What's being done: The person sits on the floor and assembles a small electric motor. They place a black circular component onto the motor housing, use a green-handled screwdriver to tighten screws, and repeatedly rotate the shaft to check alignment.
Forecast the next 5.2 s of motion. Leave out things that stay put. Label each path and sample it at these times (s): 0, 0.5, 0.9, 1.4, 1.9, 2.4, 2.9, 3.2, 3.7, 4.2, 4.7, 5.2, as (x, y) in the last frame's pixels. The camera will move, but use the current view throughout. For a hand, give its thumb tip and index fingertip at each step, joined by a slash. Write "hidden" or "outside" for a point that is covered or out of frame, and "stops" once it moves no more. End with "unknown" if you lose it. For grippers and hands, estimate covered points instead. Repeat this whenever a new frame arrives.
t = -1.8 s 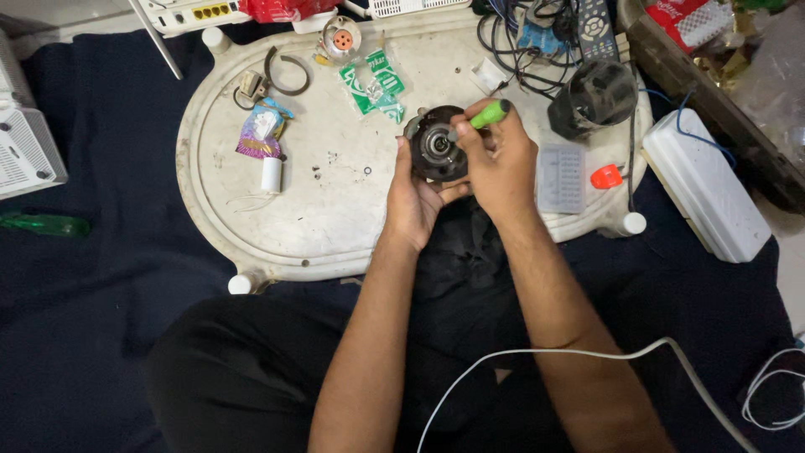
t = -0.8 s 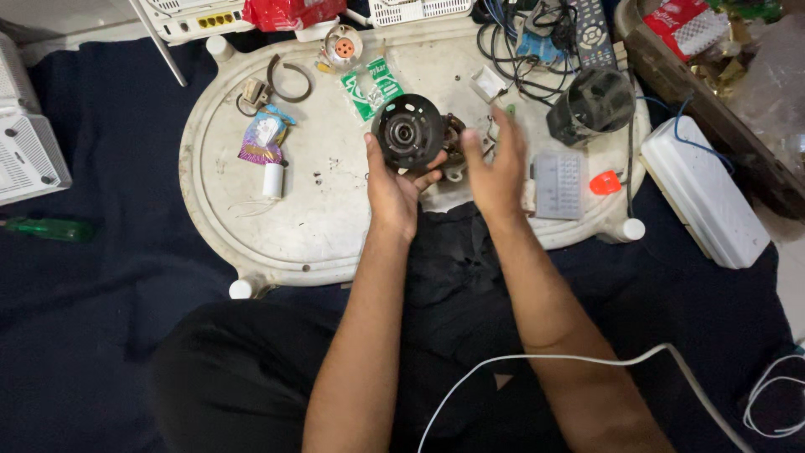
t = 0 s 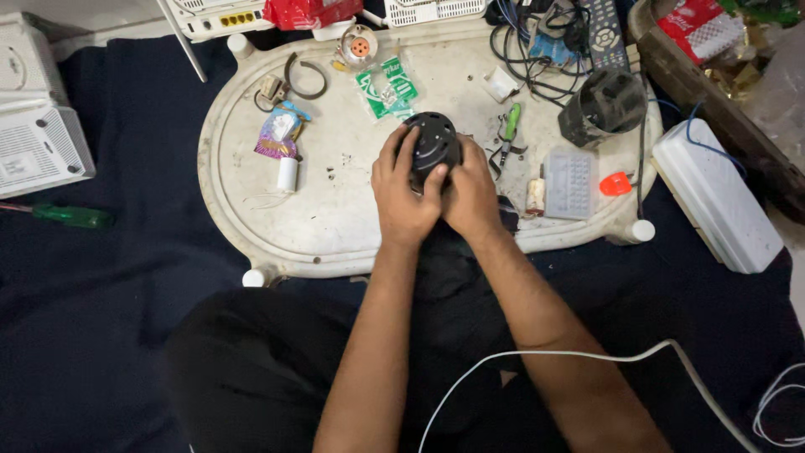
black round motor cover: (431, 145) (434, 149) (437, 151) (435, 158) (435, 163) (436, 170) (436, 166) (437, 166) (436, 169) (430, 163) (430, 169) (427, 174)
left hand: (444, 169)/(414, 130) (446, 184)/(419, 138) (451, 190)/(430, 145) (454, 192)/(419, 140) (451, 197)/(422, 154) (440, 200)/(407, 146) (455, 199)/(409, 144) (440, 185)/(412, 142) (421, 178)/(414, 142) (423, 170)/(388, 152) (423, 176)/(407, 159) (419, 170)/(407, 162)
right hand: (431, 177)/(437, 146) (444, 183)/(461, 139) (462, 151)/(462, 133) (454, 149)/(455, 136) (450, 161)/(450, 132) (455, 164)/(448, 134) (441, 162)/(449, 134) (440, 164)/(448, 133) (437, 170)/(447, 142) (441, 162)/(445, 145) (441, 167)/(448, 147) (436, 162)/(444, 144)

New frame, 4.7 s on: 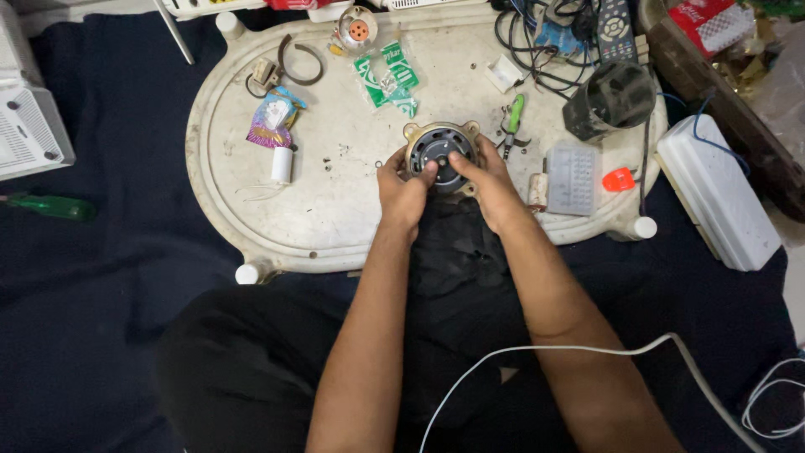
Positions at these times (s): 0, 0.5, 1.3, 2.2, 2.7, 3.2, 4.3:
motor housing with brass-coloured flange: (441, 154) (439, 154) (444, 137) (428, 139) (432, 146) (440, 178) (440, 177)
left hand: (435, 166)/(418, 148) (430, 159)/(417, 151) (443, 176)/(410, 141) (423, 152)/(399, 152) (433, 155)/(401, 152) (425, 147)/(416, 157) (423, 147)/(400, 160)
right hand: (453, 158)/(461, 137) (449, 152)/(457, 134) (453, 164)/(468, 130) (460, 153)/(463, 137) (472, 144)/(465, 142) (476, 140)/(464, 145) (472, 138)/(483, 143)

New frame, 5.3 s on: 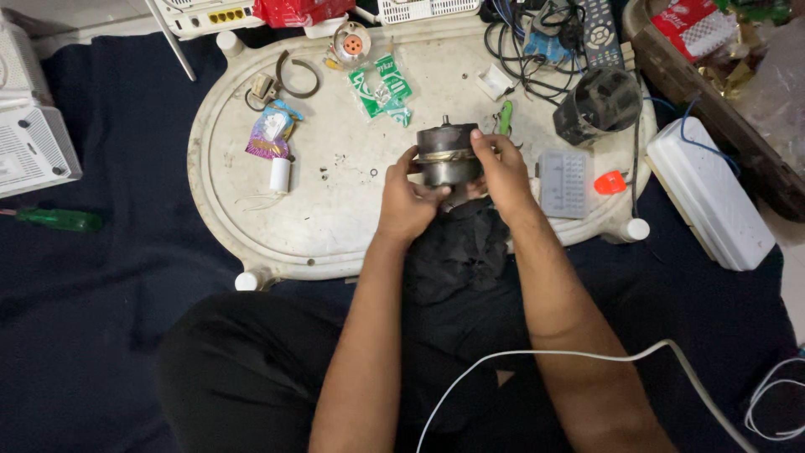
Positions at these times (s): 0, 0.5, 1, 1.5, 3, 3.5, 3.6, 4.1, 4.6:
black round motor cover: (450, 171) (439, 163) (437, 167) (434, 166) (439, 165) (439, 167) (440, 166) (439, 167) (451, 156)
motor housing with brass-coloured flange: (447, 143) (429, 136) (429, 150) (432, 156) (428, 154) (429, 156) (429, 157) stops
left hand: (446, 193)/(414, 151) (437, 167)/(399, 153) (417, 161)/(399, 160) (407, 162)/(399, 157) (408, 174)/(405, 145) stops
right hand: (478, 133)/(474, 144) (464, 141)/(469, 146) (466, 142)/(462, 149) (478, 142)/(461, 139) (425, 197)/(447, 128) (434, 195)/(438, 130) (436, 197)/(440, 129) (437, 195)/(437, 129) (455, 191)/(453, 120)

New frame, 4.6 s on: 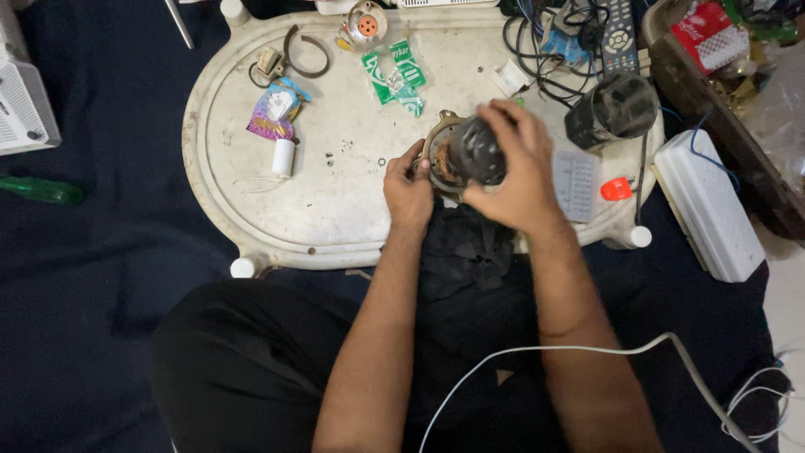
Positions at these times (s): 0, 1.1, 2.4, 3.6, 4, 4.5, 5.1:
black round motor cover: (478, 150) (465, 150) (488, 133) (469, 140) (466, 144) (458, 150) (461, 143)
right hand: (477, 187)/(485, 113) (466, 185)/(470, 110) (486, 165)/(505, 92) (457, 179)/(475, 112) (459, 181)/(476, 118) (448, 184)/(468, 126) (449, 175)/(472, 105)

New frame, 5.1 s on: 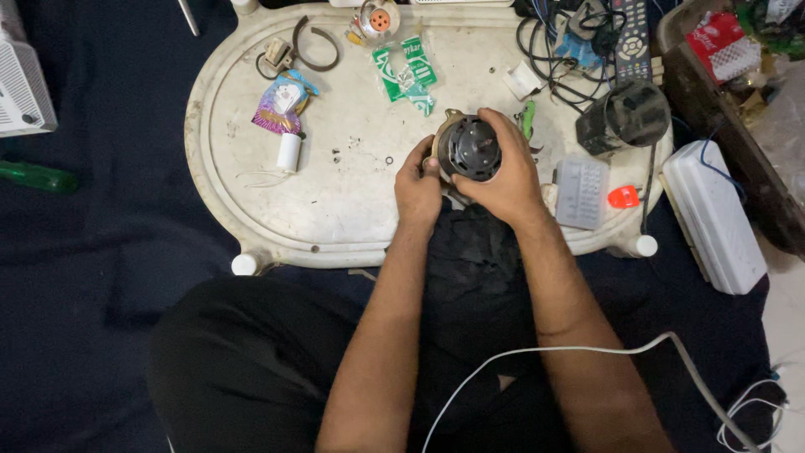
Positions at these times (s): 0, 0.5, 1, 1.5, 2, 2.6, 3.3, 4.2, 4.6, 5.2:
black round motor cover: (472, 147) (473, 149) (467, 151) (466, 153) (470, 154) (472, 171) (478, 171) (474, 173) (476, 182) (472, 174)
left hand: (434, 161)/(431, 141) (436, 158)/(433, 136) (433, 160)/(431, 138) (432, 164)/(430, 140) (434, 169)/(434, 146) (443, 174)/(436, 156) (459, 196)/(444, 154) (445, 166)/(441, 159) stops
right hand: (458, 178)/(485, 110) (469, 182)/(478, 109) (460, 183)/(472, 119) (451, 185)/(466, 121) (511, 137)/(508, 131) (505, 148)/(502, 141) (505, 166)/(502, 140) (453, 192)/(479, 141) (464, 206)/(486, 149) (450, 199)/(495, 142)

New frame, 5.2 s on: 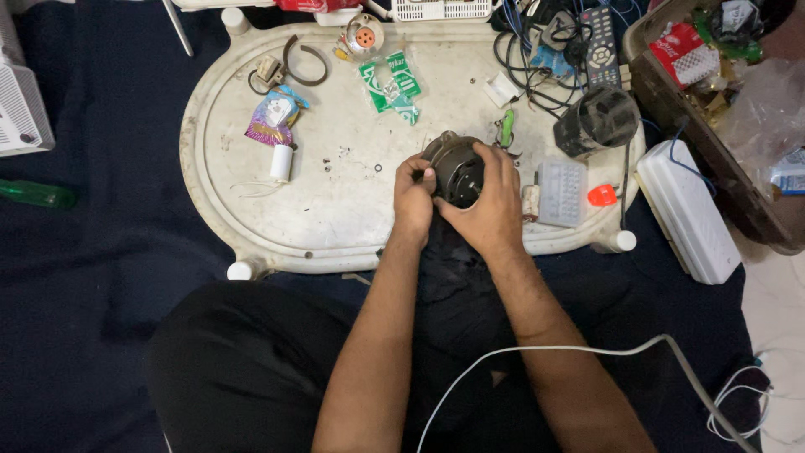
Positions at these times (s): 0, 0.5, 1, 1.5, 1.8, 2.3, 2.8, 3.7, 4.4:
left hand: (432, 169)/(431, 163) (432, 172)/(433, 164) (433, 167)/(425, 152) (460, 181)/(432, 144) (455, 177)/(432, 143) (444, 176)/(424, 145) (443, 169)/(419, 148) (446, 168)/(424, 144) (450, 176)/(431, 138)
right hand: (440, 201)/(480, 144) (437, 193)/(478, 144) (438, 192)/(482, 142) (454, 203)/(482, 137) (485, 159)/(498, 136) (491, 158)/(493, 141) (498, 157)/(492, 149) (483, 181)/(489, 179) (512, 153)/(514, 148)

